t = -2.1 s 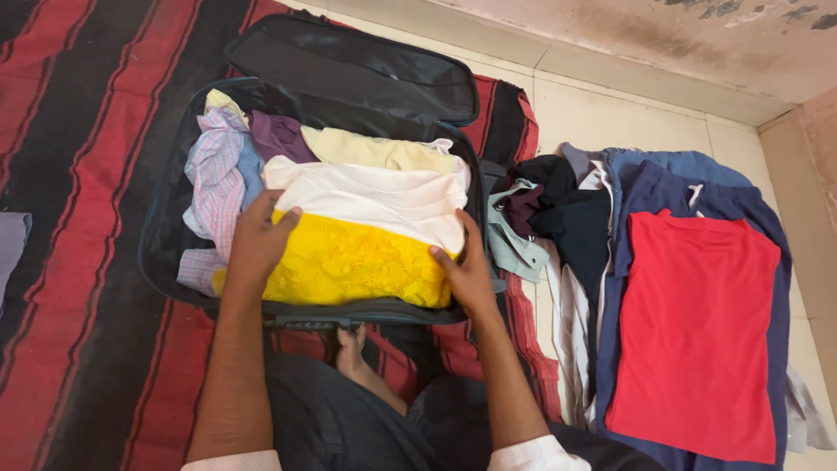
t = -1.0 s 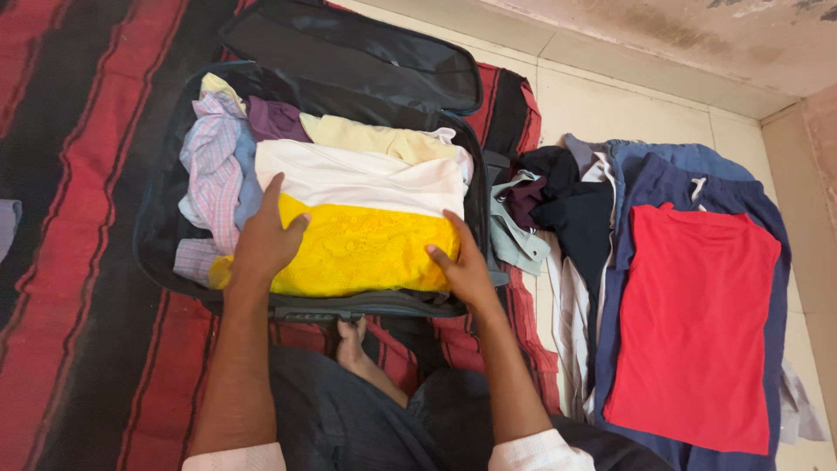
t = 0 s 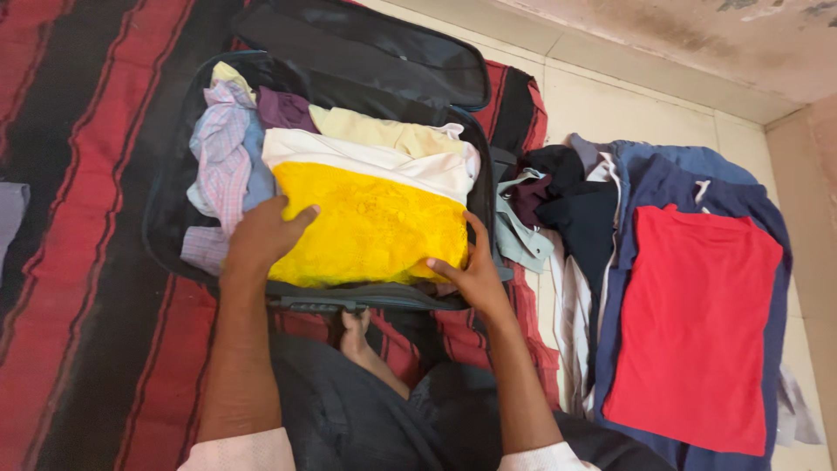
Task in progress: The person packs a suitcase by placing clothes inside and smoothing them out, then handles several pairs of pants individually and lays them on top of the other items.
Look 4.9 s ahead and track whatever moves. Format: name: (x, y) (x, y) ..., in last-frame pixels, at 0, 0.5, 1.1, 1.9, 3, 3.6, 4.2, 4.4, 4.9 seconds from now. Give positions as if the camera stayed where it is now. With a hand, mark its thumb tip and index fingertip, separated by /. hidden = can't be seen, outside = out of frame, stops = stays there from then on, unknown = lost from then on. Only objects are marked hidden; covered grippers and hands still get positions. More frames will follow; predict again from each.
yellow lace and white dress: (369, 212) (374, 214) (374, 211) (371, 210) (377, 214) (379, 192) (379, 183) (381, 191) (378, 201)
left hand: (317, 210)/(286, 201) (298, 170)/(301, 161) (299, 205)/(273, 194) (267, 172)/(259, 151) (292, 187)/(306, 185) (278, 188)/(243, 151) (320, 208)/(317, 195) (330, 200)/(325, 189) (347, 275)/(351, 216)
right hand: (433, 265)/(463, 216) (464, 232)/(485, 201) (446, 255)/(480, 203) (481, 233)/(504, 196) (467, 239)/(485, 207) (477, 246)/(513, 206) (447, 257)/(445, 246) (465, 249)/(461, 241) (498, 234)/(484, 236)

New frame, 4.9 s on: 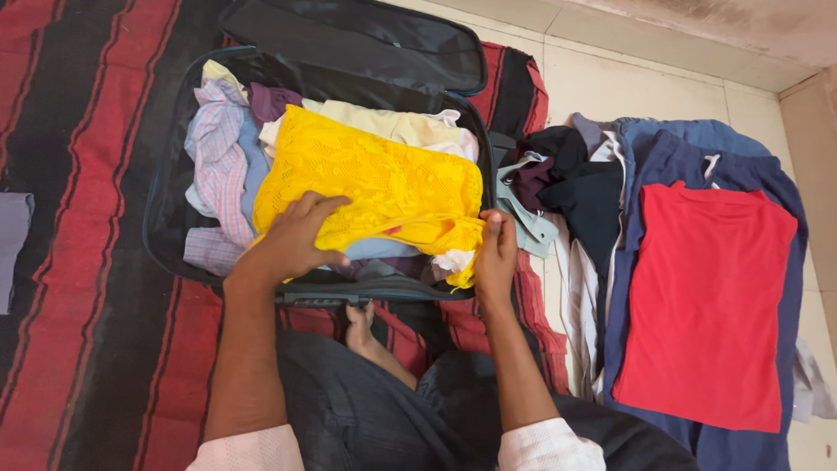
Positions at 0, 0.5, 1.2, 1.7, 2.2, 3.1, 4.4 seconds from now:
yellow lace and white dress: (373, 187) (380, 196) (364, 199) (365, 195) (346, 193) (338, 189) (378, 212)
left hand: (345, 262)/(346, 204) (298, 179)/(285, 156) (262, 165)/(269, 158) (304, 192)/(263, 120) (257, 163)/(214, 128) (269, 164)/(218, 120) (320, 293)/(321, 241)
right hand: (495, 216)/(483, 219) (449, 257)/(458, 223) (428, 273)/(401, 235) (410, 265)/(400, 252) (450, 274)/(407, 252) (418, 256)/(405, 230) (466, 304)/(439, 276)

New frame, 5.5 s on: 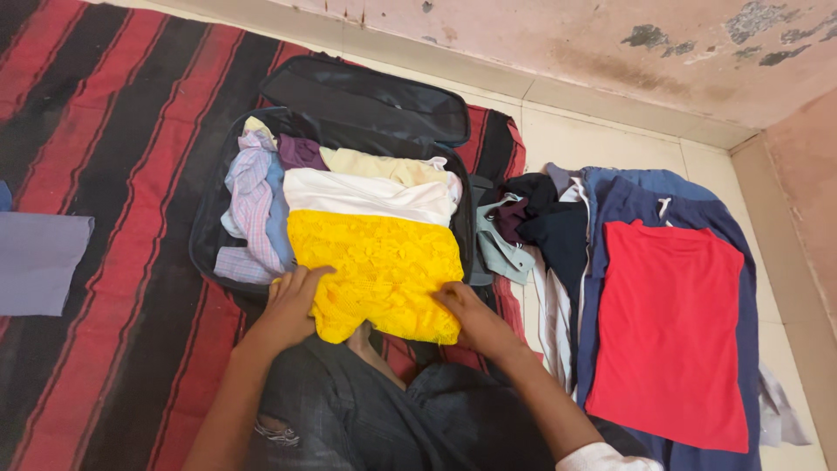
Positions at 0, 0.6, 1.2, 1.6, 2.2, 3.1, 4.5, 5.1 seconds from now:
yellow lace and white dress: (373, 253) (372, 262) (370, 272) (370, 262) (370, 239) (376, 247) (382, 235) (387, 218)
left hand: (320, 319)/(330, 272) (314, 314)/(315, 296) (303, 299)/(309, 284) (312, 275)/(306, 246) (307, 221)/(306, 213) (316, 239)/(310, 227) (318, 283)/(297, 278) (310, 216)/(300, 210)
right hand: (454, 331)/(432, 294) (453, 307)/(445, 288) (449, 288)/(434, 288) (438, 286)/(430, 258) (432, 247)/(435, 227) (444, 260)/(452, 238) (441, 292)/(452, 269) (457, 225)/(465, 211)

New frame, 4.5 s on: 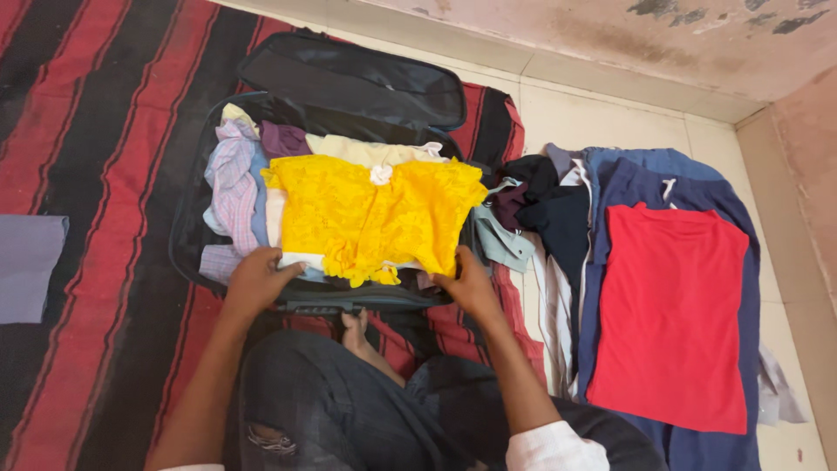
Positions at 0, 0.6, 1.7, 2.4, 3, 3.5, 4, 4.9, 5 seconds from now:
yellow lace and white dress: (369, 217) (372, 201) (359, 208) (361, 223) (364, 219) (364, 221) (364, 226) (363, 218) (364, 219)
left hand: (303, 269)/(281, 264) (287, 200)/(277, 194) (278, 257)/(264, 247) (282, 249)/(265, 232) (296, 285)/(287, 260) (286, 257)/(278, 237) (293, 266)/(289, 252) (298, 272)/(288, 242) (304, 270)/(291, 244)
right hand: (433, 277)/(444, 252) (448, 206)/(457, 191) (422, 260)/(424, 238) (422, 245)/(426, 227) (424, 276)/(430, 238) (430, 263)/(429, 240) (426, 263)/(422, 243) (427, 267)/(434, 236) (430, 263)/(438, 233)

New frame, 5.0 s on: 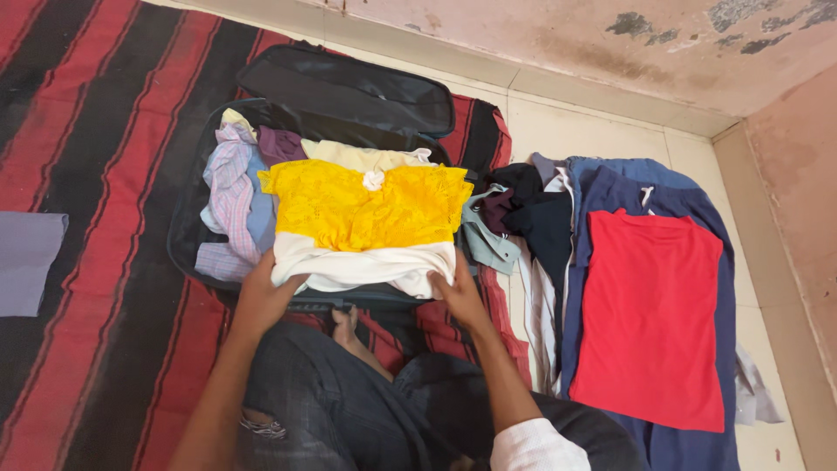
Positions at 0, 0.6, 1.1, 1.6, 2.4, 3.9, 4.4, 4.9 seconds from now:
yellow lace and white dress: (366, 228) (368, 233) (373, 238) (375, 250) (375, 258) (375, 246) stops
left hand: (305, 275)/(293, 248) (315, 278)/(294, 245) (309, 282)/(297, 242) (321, 282)/(315, 258) (309, 280)/(305, 282) (304, 257)/(289, 237) (311, 213)/(293, 210) (300, 203)/(291, 197)
right hand: (429, 273)/(438, 244) (427, 280)/(442, 252) (429, 292)/(445, 255) (444, 296)/(458, 265) (448, 312)/(451, 300) (462, 238)/(474, 218) (450, 211)/(462, 189) (465, 199)/(478, 182)

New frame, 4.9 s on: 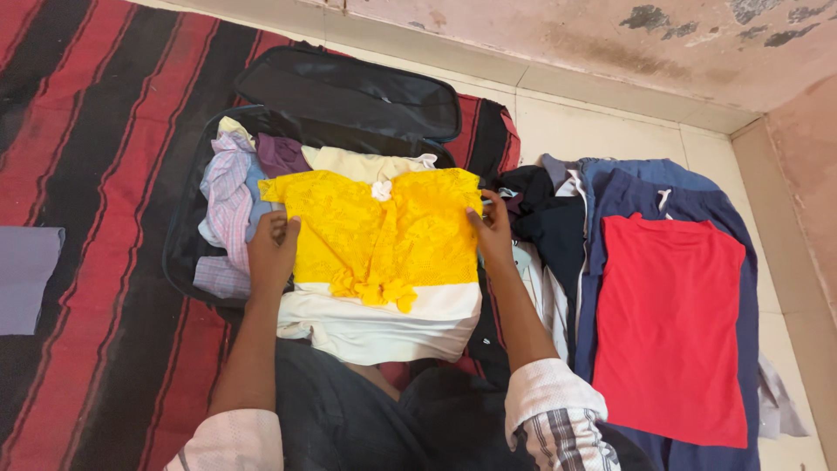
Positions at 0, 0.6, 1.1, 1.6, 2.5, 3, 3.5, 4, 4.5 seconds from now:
left hand: (298, 220)/(288, 214) (313, 205)/(312, 192) (319, 209)/(295, 184) (311, 223)/(293, 191) (306, 253)/(290, 214) (317, 273)/(289, 235) (319, 272)/(305, 238) (309, 209)/(286, 191) (330, 201)/(317, 185)
right hand: (467, 210)/(480, 193) (465, 205)/(471, 193) (469, 208)/(485, 189) (458, 236)/(461, 229) (469, 280)/(475, 271) (466, 307)/(472, 289) (482, 309)/(485, 303) (467, 219)/(485, 204) (454, 199)/(466, 188)

